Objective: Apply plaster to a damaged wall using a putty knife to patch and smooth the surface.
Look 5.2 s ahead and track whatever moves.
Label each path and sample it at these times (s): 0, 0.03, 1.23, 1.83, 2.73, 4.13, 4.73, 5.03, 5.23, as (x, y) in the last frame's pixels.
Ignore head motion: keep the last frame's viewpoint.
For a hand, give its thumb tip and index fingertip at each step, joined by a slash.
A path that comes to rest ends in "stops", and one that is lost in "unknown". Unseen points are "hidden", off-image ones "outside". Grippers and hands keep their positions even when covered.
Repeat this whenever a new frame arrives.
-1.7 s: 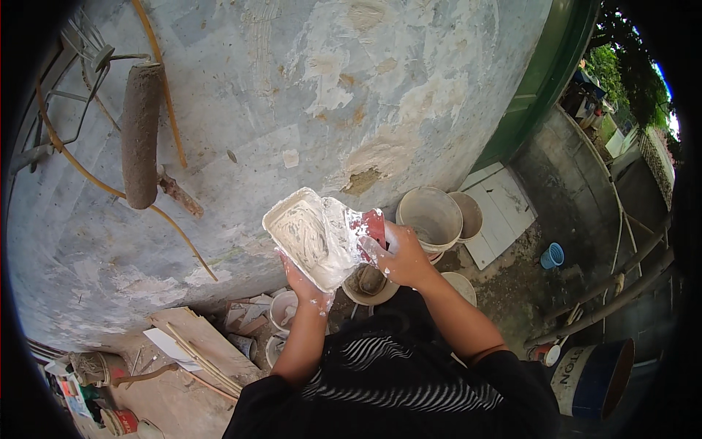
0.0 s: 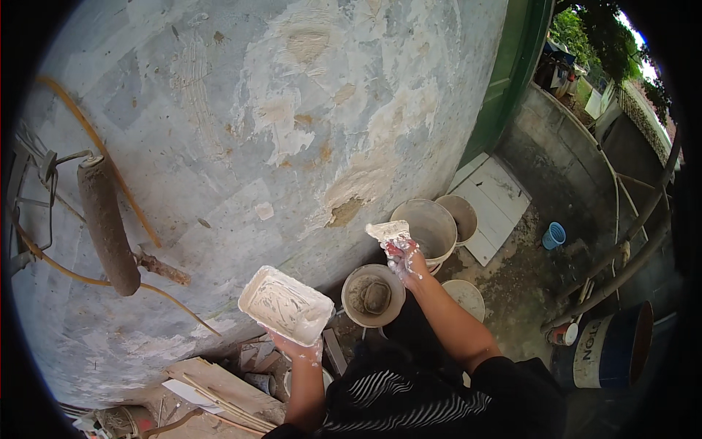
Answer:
white rectangular plaster tub: (285, 305) (286, 307) (284, 323) (285, 325) hidden (292, 319) hidden hidden hidden
red-handled putty knife: (392, 238) (394, 236) (392, 211) (391, 213) (379, 199) (382, 199) (382, 214) (361, 216) (356, 221)
left hand: (264, 318)/(271, 293) (265, 319)/(273, 295) (265, 333)/(273, 312) (266, 336)/(272, 316) unknown
right hand: (397, 242)/(394, 240) (398, 239)/(395, 236) (391, 202)/(391, 201) (390, 210)/(388, 207) (380, 198)/(377, 195) (384, 201)/(382, 196) (378, 226)/(381, 219) (354, 232)/(356, 223) (351, 238)/(354, 228)

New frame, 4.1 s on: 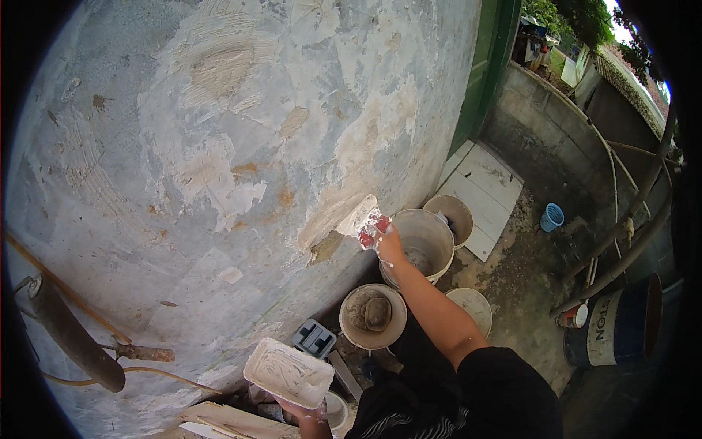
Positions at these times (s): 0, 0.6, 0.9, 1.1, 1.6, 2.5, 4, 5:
white rectangular plaster tub: (288, 373) hidden hidden hidden (293, 366) (289, 370) (265, 373) (256, 380)
red-handled putty knife: (366, 224) (369, 238) (346, 242) (342, 249) (358, 234) (352, 261) (312, 388) (312, 388)
right hand: (369, 227)/(366, 221) (366, 251)/(369, 243) (341, 261)/(342, 252) (339, 268)/(340, 257) (354, 254)/(358, 243) (351, 273)/(356, 261) (330, 395)/(323, 382) (326, 395)/(314, 380)

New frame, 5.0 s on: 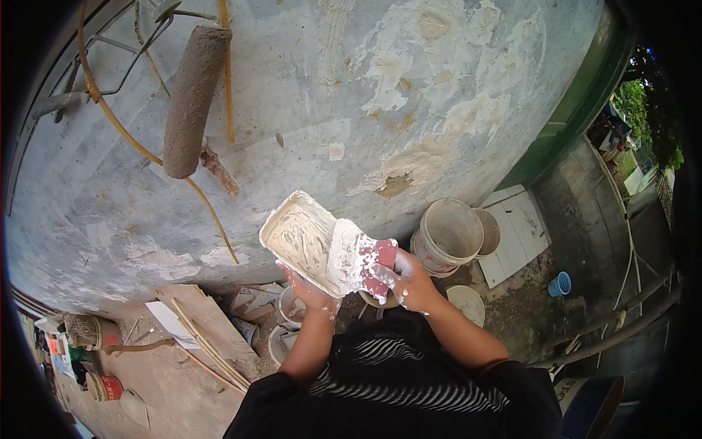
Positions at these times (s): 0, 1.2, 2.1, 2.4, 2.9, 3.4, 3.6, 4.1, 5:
white rectangular plaster tub: (308, 243) (329, 240) (307, 256) (293, 260) (285, 265) stops
red-handled putty knife: (364, 261) (404, 236) (426, 210) (406, 198) (399, 183) (398, 185) (388, 185) (382, 188) (391, 199)
left hand: (279, 262)/(292, 234) (296, 256)/(312, 230) (284, 263)/(304, 238) (270, 269)/(285, 244) (262, 274)/(274, 254) (263, 271)/(275, 248) (264, 271)/(278, 248) stops
right hand: (375, 270)/(369, 255) (414, 241)/(409, 230) (430, 212)/(430, 207) (406, 201)/(407, 196) (397, 181)/(400, 177) (393, 191)/(400, 189) (382, 194)/(391, 191) (376, 200)/(383, 194) (380, 210)/(390, 201)

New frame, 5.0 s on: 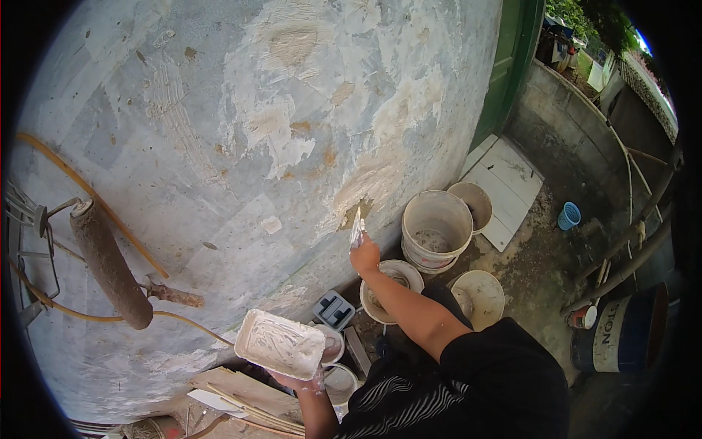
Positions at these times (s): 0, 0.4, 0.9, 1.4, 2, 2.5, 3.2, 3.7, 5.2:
white rectangular plaster tub: (280, 344) (282, 342) (281, 345) (281, 346) (294, 323) (302, 323) (305, 325) (301, 322) (321, 323)
red-handled putty knife: (358, 229) (346, 240) (341, 246) (327, 271) (353, 296) (333, 316) (328, 313) (345, 308) (331, 309)
left hand: (262, 359)/(267, 332) (263, 357)/(269, 331) (263, 360)/(268, 333) (262, 360)/(268, 334) (272, 342)/(278, 313) (273, 340)/(282, 312) (276, 341)/(286, 314) (276, 342)/(285, 312) (293, 336)/(307, 309)
right hand: (351, 245)/(357, 231) (347, 254)/(350, 244) (343, 258)/(345, 247) (336, 278)/(332, 267) (370, 303)/(365, 293) (355, 322)/(347, 304) (353, 315)/(335, 299) (355, 317)/(356, 301) (351, 322)/(339, 306)

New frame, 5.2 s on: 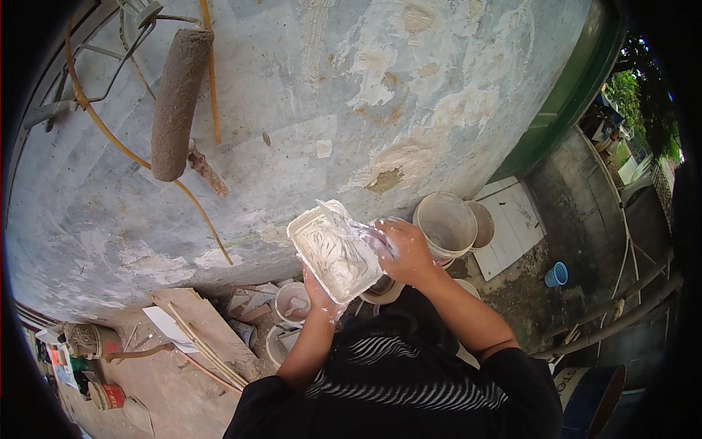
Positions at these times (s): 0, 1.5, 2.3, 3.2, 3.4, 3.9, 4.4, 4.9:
white rectangular plaster tub: (335, 251) (298, 273) (293, 274) (285, 294) (287, 291) (292, 277) (296, 256) (315, 234)
red-handled putty knife: (360, 232) (393, 210) (387, 217) (376, 207) (352, 210) (358, 205) (373, 232) (389, 221)
left hand: (304, 255)/(326, 234) (279, 279)/(294, 258) (275, 285)/(290, 269) (269, 305)/(285, 293) (270, 301)/(284, 288) (274, 285)/(286, 265) (269, 265)/(285, 243) (283, 242)/(302, 218)
right hand: (372, 250)/(369, 230) (389, 217)/(395, 213) (380, 221)/(384, 218) (369, 212)/(373, 208) (343, 219)/(349, 214) (352, 212)/(355, 213) (377, 237)/(372, 232) (397, 233)/(397, 227)

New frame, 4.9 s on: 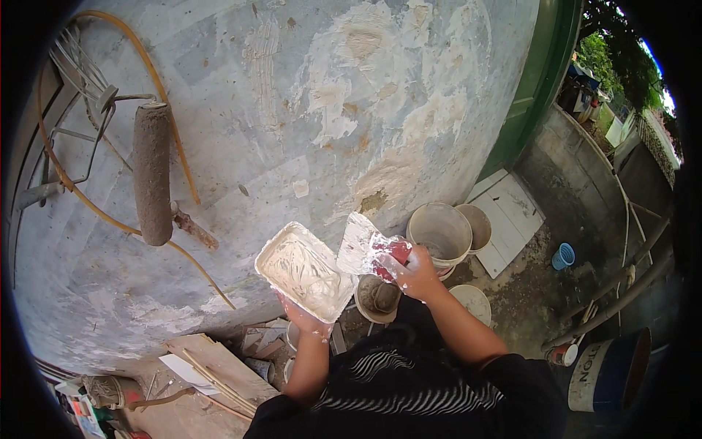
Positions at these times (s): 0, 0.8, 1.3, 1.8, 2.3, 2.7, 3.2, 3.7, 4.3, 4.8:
white rectangular plaster tub: (305, 272) (338, 279) (326, 271) (314, 276) (308, 275) (312, 276) (312, 276) (312, 277) (312, 287) (292, 298)
red-handled putty knife: (372, 250) (356, 245) (360, 261) (364, 270) (372, 261) (363, 273) (353, 279) (359, 269) (386, 241) (368, 224)
left hand: (276, 285)/(290, 260) (299, 284)/(322, 262) (289, 282)/(309, 259) (281, 290)/(298, 263) (279, 295)/(293, 265) (284, 292)/(300, 262) unknown
right hand: (381, 260)/(380, 254) (373, 256)/(362, 240) (383, 270)/(372, 255) (372, 280)/(372, 266) (378, 264)/(375, 262) (370, 277)/(367, 272) (361, 283)/(354, 277) (372, 268)/(366, 261) (391, 243)/(391, 239) (367, 221)/(364, 216)

